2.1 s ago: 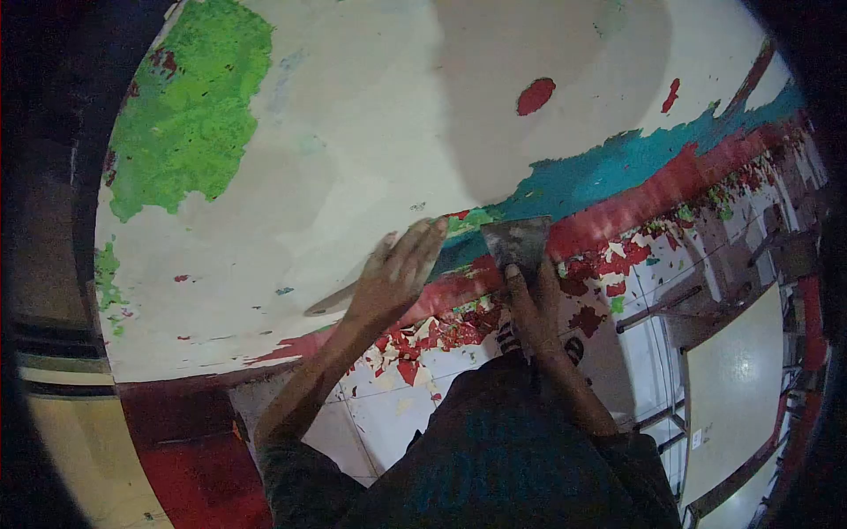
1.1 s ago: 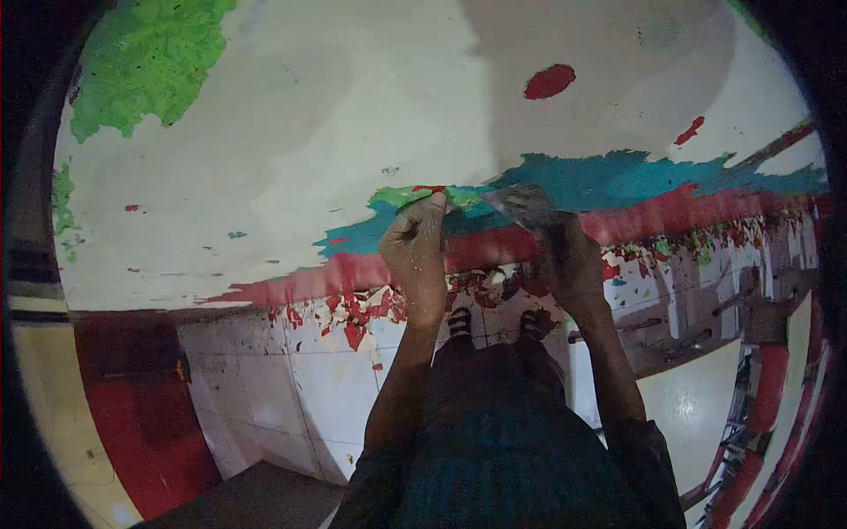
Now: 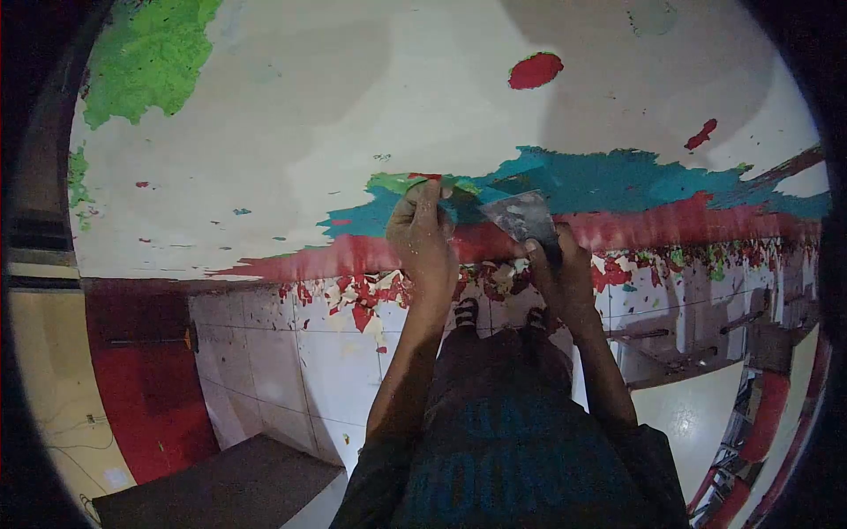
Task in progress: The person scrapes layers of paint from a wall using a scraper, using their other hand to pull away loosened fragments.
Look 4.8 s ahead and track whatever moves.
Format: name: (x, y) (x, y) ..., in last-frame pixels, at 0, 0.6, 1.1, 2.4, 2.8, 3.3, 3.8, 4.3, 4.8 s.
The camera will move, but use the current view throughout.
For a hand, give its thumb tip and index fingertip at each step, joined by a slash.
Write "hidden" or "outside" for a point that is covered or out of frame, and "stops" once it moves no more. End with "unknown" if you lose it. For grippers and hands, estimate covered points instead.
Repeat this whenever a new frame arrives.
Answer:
wide metal paint scraper: (531, 226) (527, 226) (517, 227) (522, 228) (531, 197) (479, 169) (460, 173) (403, 186) (432, 171)
left hand: (428, 186)/(437, 191) (433, 182)/(442, 191) (438, 211)/(438, 221) (419, 199)/(414, 190) (421, 223)/(368, 202) (440, 236)/(407, 199) (415, 238)/(392, 213) (393, 235)/(369, 214) (378, 240)/(365, 226)
right hand: (533, 245)/(540, 231) (527, 243)/(535, 231) (518, 244)/(526, 235) (518, 244)/(527, 235) (538, 222)/(546, 204) (513, 190)/(498, 166) (495, 181)/(482, 163) (439, 192)/(432, 169) (477, 182)/(471, 164)

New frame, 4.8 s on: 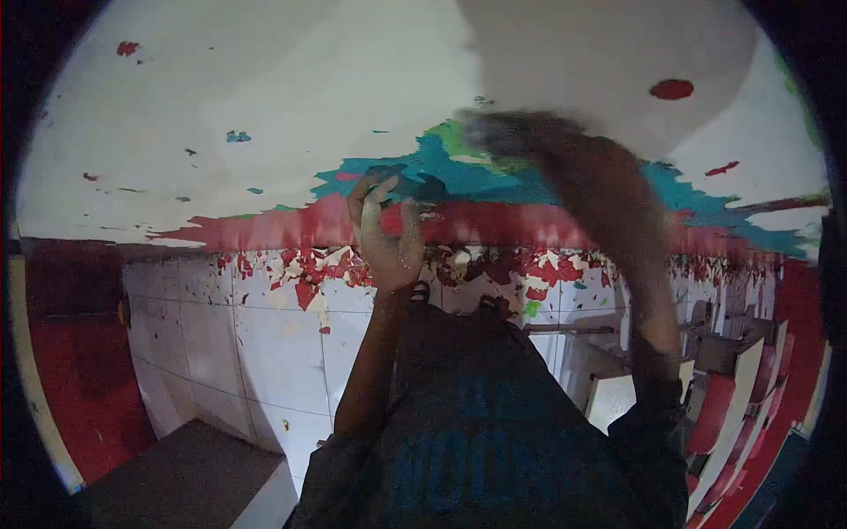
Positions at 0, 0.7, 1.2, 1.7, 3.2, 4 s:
wide metal paint scraper: (513, 135) (515, 159) (527, 146) (609, 152) (498, 130) (345, 189)
left hand: (407, 201)/(395, 181) (429, 228)/(434, 216) (404, 235)/(404, 225) (420, 250)/(421, 241) (354, 295)/(356, 287) (320, 304)/(325, 297)
right hand: (567, 158)/(556, 139) (548, 180)/(543, 161) (565, 170)/(565, 163) (595, 184)/(594, 167) (523, 159)/(528, 141) (374, 200)/(381, 188)

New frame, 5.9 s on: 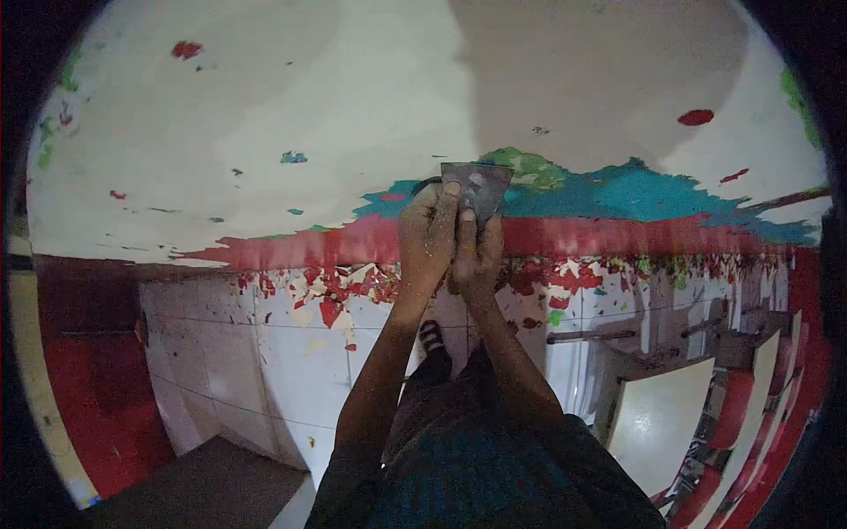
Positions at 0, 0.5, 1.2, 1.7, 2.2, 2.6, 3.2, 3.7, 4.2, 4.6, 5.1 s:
wide metal paint scraper: (476, 198) (476, 195) (478, 197) (480, 196) (478, 193) (472, 209) (711, 163) (666, 174) (665, 201) (697, 195) (711, 192)
left hand: (451, 191)/(459, 195) (454, 183)/(458, 196) (455, 182)/(457, 198) (456, 188)/(459, 202) (454, 184)/(462, 197) (447, 191)/(453, 200) (511, 228)/(519, 223) (459, 216)/(465, 202) (462, 221)/(466, 212) (517, 223)/(518, 217) (511, 233)/(514, 227)
right hand: (470, 217)/(471, 200) (461, 215)/(475, 193) (470, 208)/(475, 190) (466, 216)/(477, 198) (472, 207)/(475, 188) (465, 230)/(469, 212) (746, 246)/(738, 192) (654, 201)/(639, 181) (693, 228)/(689, 210) (735, 219)/(729, 191) (751, 217)/(746, 197)

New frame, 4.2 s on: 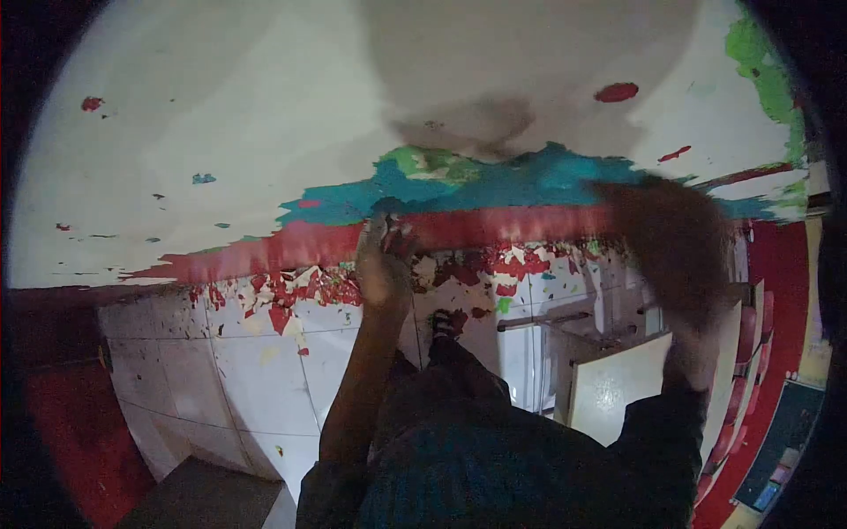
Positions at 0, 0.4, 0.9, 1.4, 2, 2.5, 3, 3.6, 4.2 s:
wide metal paint scraper: (582, 185) (618, 176) (640, 171) (683, 179) (710, 187) (709, 181) (716, 188) (680, 196) (732, 199)
left hand: (376, 221)/(382, 211) (431, 219)/(434, 212) (425, 230)/(430, 223) (456, 229)/(457, 223) (492, 237)/(489, 228) (505, 234)/(504, 225) (511, 242)/(508, 230) (523, 262)/(519, 245) (522, 244)/(520, 235)
right hand: (617, 211)/(613, 192) (667, 199)/(659, 169) (691, 195)/(684, 175) (738, 214)/(732, 190) (717, 203)/(719, 200) (717, 210)/(714, 183) (723, 195)/(719, 189) (711, 180)/(709, 173) (758, 215)/(753, 210)

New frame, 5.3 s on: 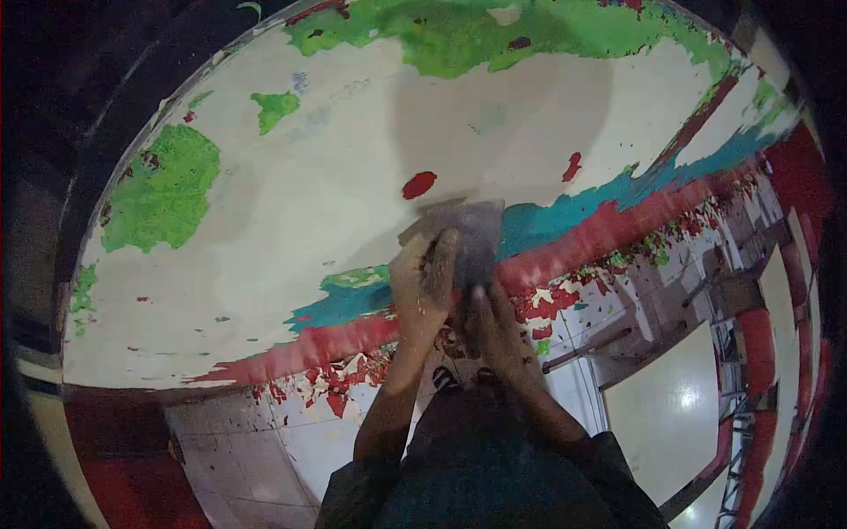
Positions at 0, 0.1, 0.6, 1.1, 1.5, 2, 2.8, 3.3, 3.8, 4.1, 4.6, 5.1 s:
wide metal paint scraper: (472, 251) (469, 244) (468, 220) (460, 217) (458, 228) (454, 230) (444, 226) (448, 231) (463, 228) (468, 223) stops
left hand: (446, 236)/(448, 246) (445, 228)/(445, 235) (441, 216)/(446, 224) (433, 216)/(438, 223) (431, 221)/(440, 228) (427, 223)/(431, 231) (418, 220)/(427, 230) (423, 221)/(428, 228) (439, 223)/(441, 230) (445, 211)/(448, 219) (443, 202)/(448, 206) (449, 208)/(455, 216)
right hand: (477, 299)/(464, 289) (473, 283)/(464, 274) (480, 247)/(474, 238) (474, 241)/(467, 231) (473, 246)/(470, 244) (462, 259)/(463, 241) (452, 255)/(449, 239) (453, 257)/(452, 243) (467, 255)/(466, 235) (472, 240)/(470, 222) stops

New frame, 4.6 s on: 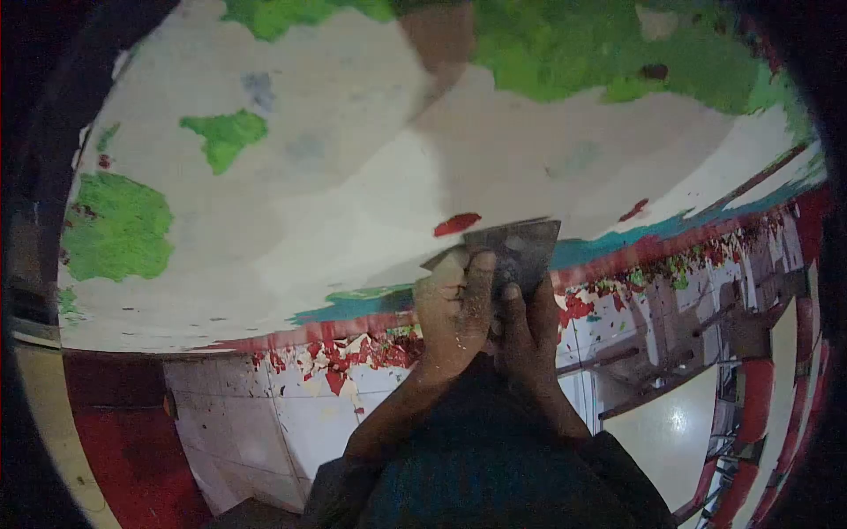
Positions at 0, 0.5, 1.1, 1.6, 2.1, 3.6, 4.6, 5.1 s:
wide metal paint scraper: (511, 262) (512, 260) (515, 255) (515, 256) (516, 258) (484, 268) (488, 268) (493, 267)
left hand: (484, 248)/(488, 247) (490, 252)/(493, 256) (491, 247)/(492, 256) (492, 248)/(492, 259) (489, 250)/(494, 253) (455, 259)/(457, 260) (464, 257)/(464, 261) (465, 256)/(468, 257)
right hand: (511, 284)/(512, 257) (515, 284)/(513, 260) (519, 282)/(517, 253) (520, 284)/(519, 260) (519, 284)/(516, 253) (484, 294)/(487, 266) stops

